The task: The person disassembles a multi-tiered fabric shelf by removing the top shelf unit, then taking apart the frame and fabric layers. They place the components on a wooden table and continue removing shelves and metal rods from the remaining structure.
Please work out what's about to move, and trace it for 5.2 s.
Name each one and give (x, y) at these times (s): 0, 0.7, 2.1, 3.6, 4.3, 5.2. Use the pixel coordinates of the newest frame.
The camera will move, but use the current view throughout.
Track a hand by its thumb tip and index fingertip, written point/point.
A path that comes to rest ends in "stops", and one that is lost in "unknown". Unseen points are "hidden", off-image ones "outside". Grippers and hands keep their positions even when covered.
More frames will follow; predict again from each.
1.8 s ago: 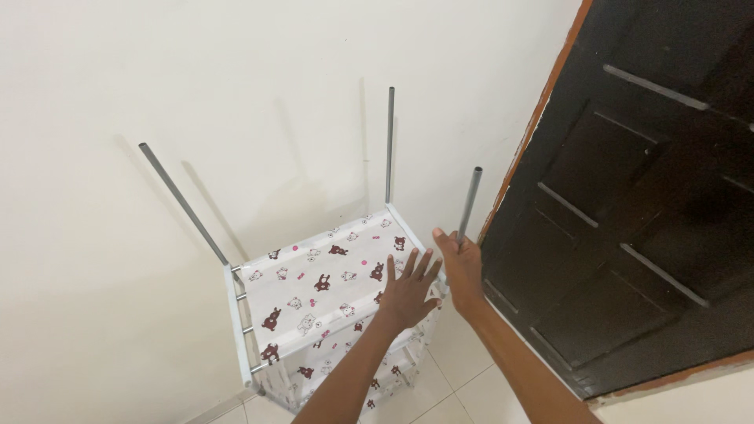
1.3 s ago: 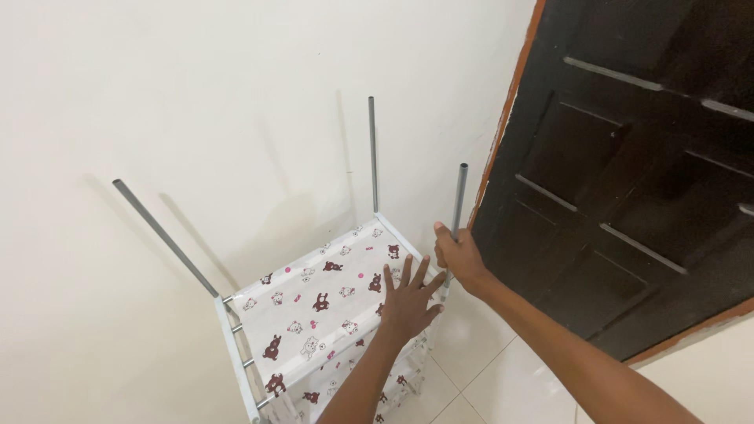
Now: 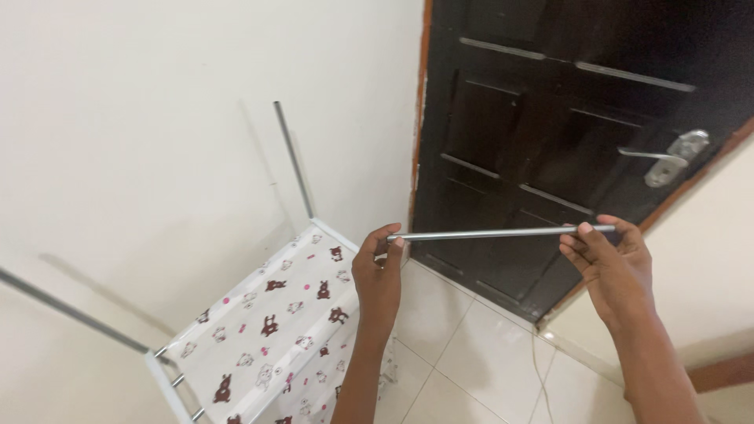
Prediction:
short gray metal rod: (501, 233) outside outside outside outside outside
left hand: (401, 240)/(400, 228) (745, 308)/(741, 296) outside outside outside outside
right hand: (591, 226)/(598, 219) outside outside outside outside outside

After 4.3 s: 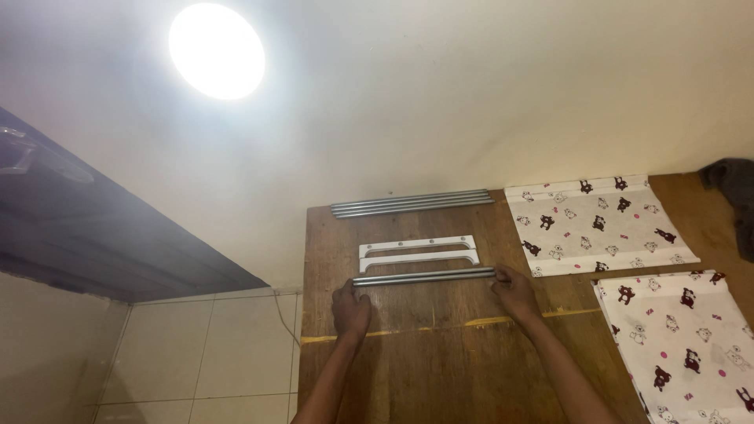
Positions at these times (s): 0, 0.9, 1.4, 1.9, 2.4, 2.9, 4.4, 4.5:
short gray metal rod: (424, 279) (403, 279) stops
left hand: (362, 296)/(349, 279) outside/(80, 343) outside unknown
right hand: (490, 283)/(497, 267) (338, 270)/(339, 241) outside unknown

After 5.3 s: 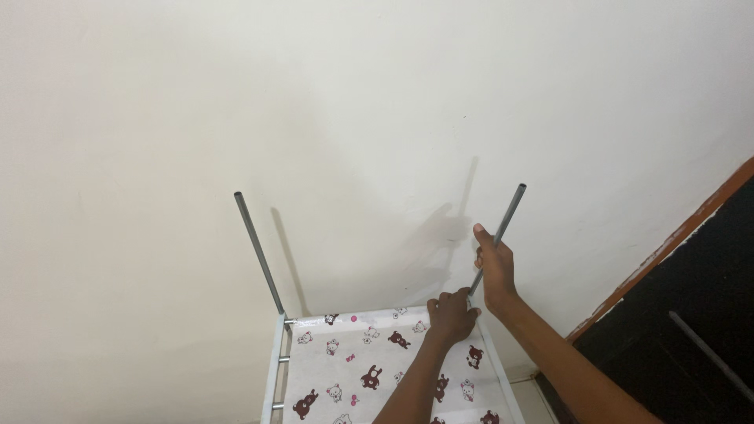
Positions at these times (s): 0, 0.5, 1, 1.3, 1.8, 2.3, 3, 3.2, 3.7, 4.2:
short gray metal rod: (497, 240) (486, 230) (567, 222) (579, 268) (682, 371) outside hidden hidden hidden hidden
left hand: (478, 311)/(467, 289) (470, 309)/(461, 289) (477, 295)/(471, 274) (479, 283)/(478, 275) (560, 309)/(532, 301) outside unknown
right hand: (479, 227)/(489, 256) (463, 215)/(487, 237) (551, 194)/(562, 234) (629, 257)/(596, 263) outside unknown

